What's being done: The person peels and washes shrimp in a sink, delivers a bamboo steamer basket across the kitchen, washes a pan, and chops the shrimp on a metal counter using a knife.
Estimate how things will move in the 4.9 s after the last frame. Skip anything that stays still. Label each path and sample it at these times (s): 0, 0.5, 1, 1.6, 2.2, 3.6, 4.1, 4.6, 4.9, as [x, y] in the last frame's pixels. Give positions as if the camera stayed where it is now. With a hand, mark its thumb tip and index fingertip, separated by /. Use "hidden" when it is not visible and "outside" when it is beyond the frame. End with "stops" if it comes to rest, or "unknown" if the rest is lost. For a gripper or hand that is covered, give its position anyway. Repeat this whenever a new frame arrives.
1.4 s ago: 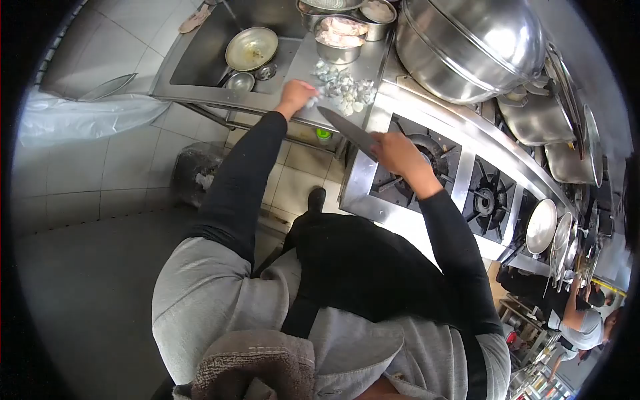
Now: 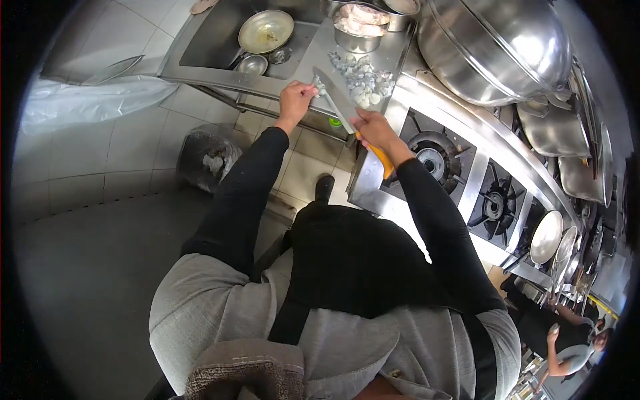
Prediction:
large knife with orange handle: [352, 118] [353, 130] [387, 133] [368, 134] [358, 121] [354, 127] [433, 175] [425, 190] [435, 189]
left hand: [317, 91]/[314, 88] [315, 87]/[311, 85] [340, 75]/[337, 74] [311, 89]/[307, 79] [313, 90]/[307, 83] [310, 77]/[304, 76] [364, 86]/[364, 69] [361, 85]/[363, 74] [342, 61]/[344, 54]
right hand: [354, 121]/[352, 113] [355, 132]/[355, 123] [397, 143]/[398, 136] [376, 139]/[374, 129] [365, 128]/[364, 117] [369, 135]/[369, 125] [436, 191]/[433, 192] [424, 210]/[423, 207] [432, 210]/[431, 207]

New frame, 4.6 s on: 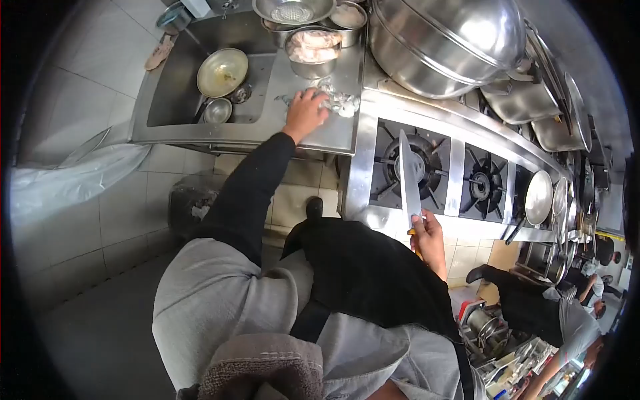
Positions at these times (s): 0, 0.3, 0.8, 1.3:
large knife with orange handle: [412, 198] [421, 194] [430, 192] [433, 200]
left hand: [328, 112]/[327, 100] [304, 92]/[304, 85] outside [325, 103]/[302, 89]
right hand: [415, 217]/[414, 214] [423, 214]/[421, 212] [433, 208]/[430, 206] [436, 218]/[433, 215]

